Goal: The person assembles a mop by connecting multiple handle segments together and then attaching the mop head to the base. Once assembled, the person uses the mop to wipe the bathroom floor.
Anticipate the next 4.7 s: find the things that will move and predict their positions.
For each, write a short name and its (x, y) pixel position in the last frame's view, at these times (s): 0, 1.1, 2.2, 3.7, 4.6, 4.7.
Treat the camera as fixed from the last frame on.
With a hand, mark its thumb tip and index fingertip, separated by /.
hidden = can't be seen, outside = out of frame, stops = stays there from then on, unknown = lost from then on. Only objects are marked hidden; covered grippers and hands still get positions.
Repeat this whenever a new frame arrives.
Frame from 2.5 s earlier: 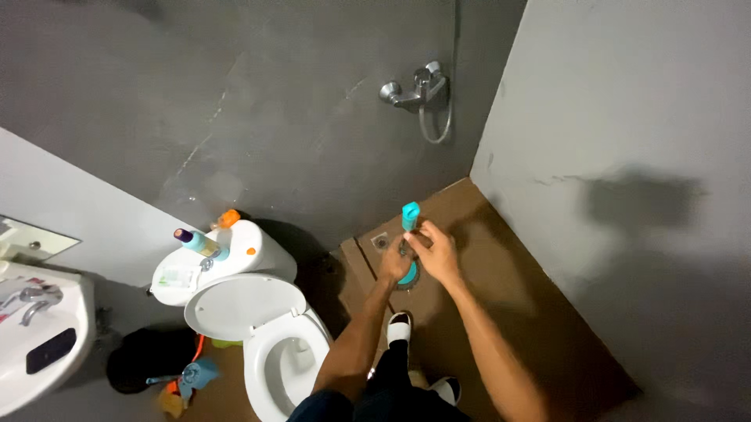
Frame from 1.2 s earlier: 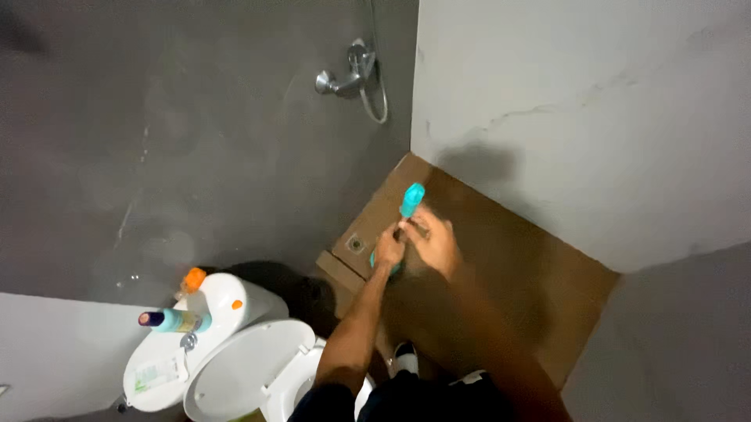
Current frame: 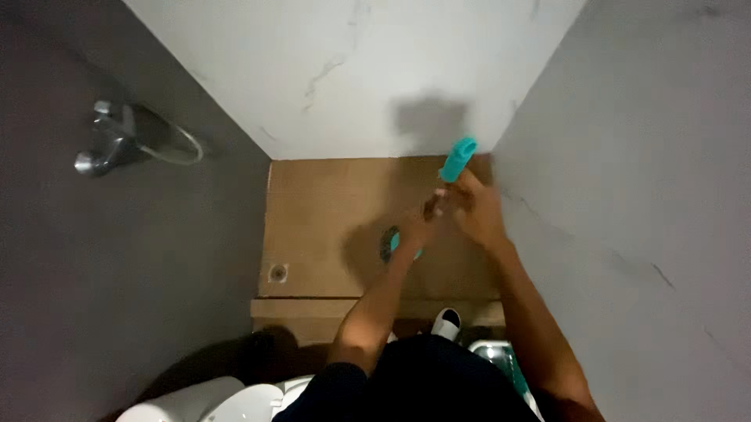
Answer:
mop with teal grip and round teal head: (432, 209) (442, 195) (310, 222) (445, 207) (458, 203) (443, 201)
left hand: (437, 218)/(432, 208) (443, 198)/(438, 192) (325, 227)/(306, 211) (448, 210)/(444, 200) (462, 207)/(452, 192) (450, 204)/(439, 188)
right hand: (458, 200)/(443, 171) (449, 177)/(445, 155) (299, 210)/(290, 200) (468, 185)/(463, 162) (458, 183)/(461, 170) (441, 181)/(444, 168)

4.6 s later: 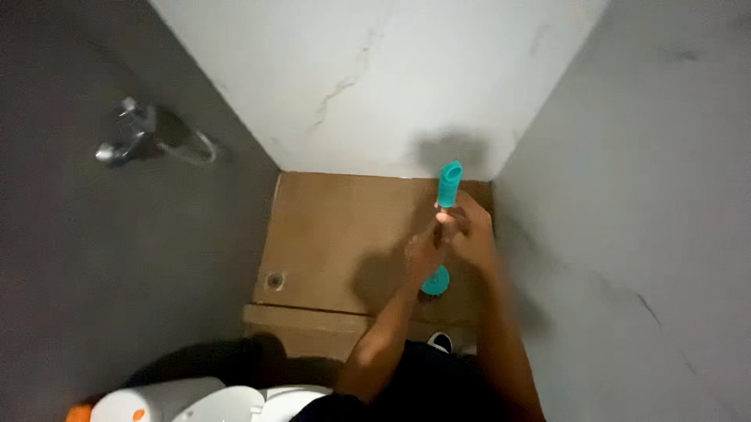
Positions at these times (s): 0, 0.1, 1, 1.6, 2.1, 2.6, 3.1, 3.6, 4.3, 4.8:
mop with teal grip and round teal head: (441, 234) (427, 231) (299, 259) (325, 240) (386, 246) (478, 265) (508, 278) (454, 269) (364, 270) (380, 270)
left hand: (448, 239)/(442, 223) (437, 234)/(429, 218) (312, 259)/(300, 246) (344, 241)/(331, 232) (396, 247)/(389, 235) (483, 269)/(475, 251) (501, 271)/(511, 250) (454, 266)/(453, 251) (371, 273)/(362, 259) (388, 268)/(382, 253)
right hand: (438, 214)/(442, 203) (422, 210)/(426, 199) (290, 251)/(281, 241) (329, 226)/(326, 208) (387, 235)/(386, 219) (485, 253)/(493, 246) (519, 265)/(536, 254) (447, 257)/(461, 233) (364, 271)/(365, 262) (386, 264)/(387, 254)

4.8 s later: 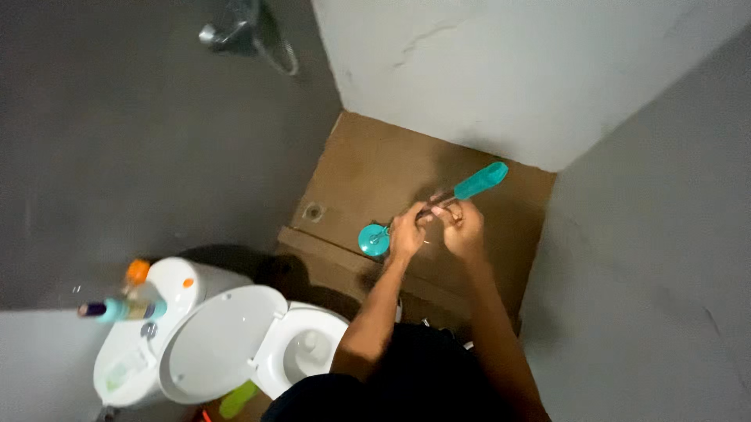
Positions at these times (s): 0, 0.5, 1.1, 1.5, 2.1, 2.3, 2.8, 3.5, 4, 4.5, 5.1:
mop with teal grip and round teal head: (422, 213) (475, 245) (522, 274) (494, 275) (442, 295) (435, 305) (433, 325) (453, 309) (464, 289) stops
left hand: (427, 217)/(426, 201) (467, 242)/(484, 241) (516, 267)/(522, 261) (479, 270)/(493, 262) (440, 305)/(439, 291) (426, 318)/(427, 305) (418, 354)/(422, 335) (449, 324)/(454, 306) (461, 313)/(459, 289) (455, 313)/(454, 301) (458, 315)/(459, 304)
right hand: (435, 207)/(439, 197) (492, 247)/(499, 238) (539, 293)/(544, 282) (507, 288)/(511, 278) (447, 286)/(452, 276) (424, 297)/(427, 296) (416, 329)/(422, 315) (448, 298)/(455, 287) (462, 283)/(465, 276) (455, 290)/(455, 287) (455, 290)/(455, 285)

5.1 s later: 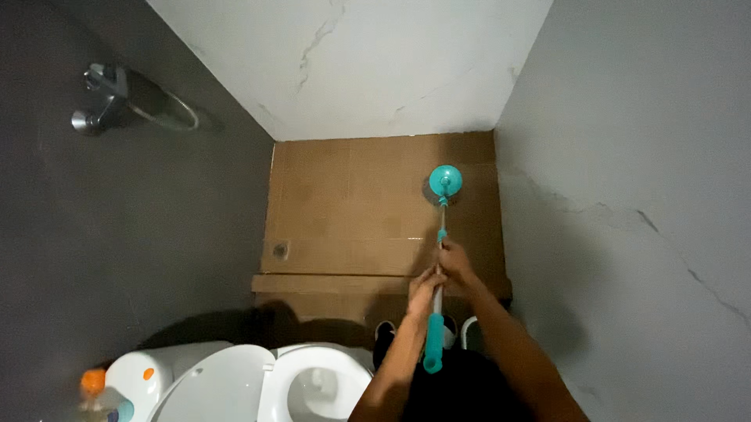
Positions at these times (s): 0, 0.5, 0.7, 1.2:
left hand: (444, 273)/(443, 263) (441, 279)/(444, 266) (443, 286)/(440, 270) (441, 299)/(438, 277)

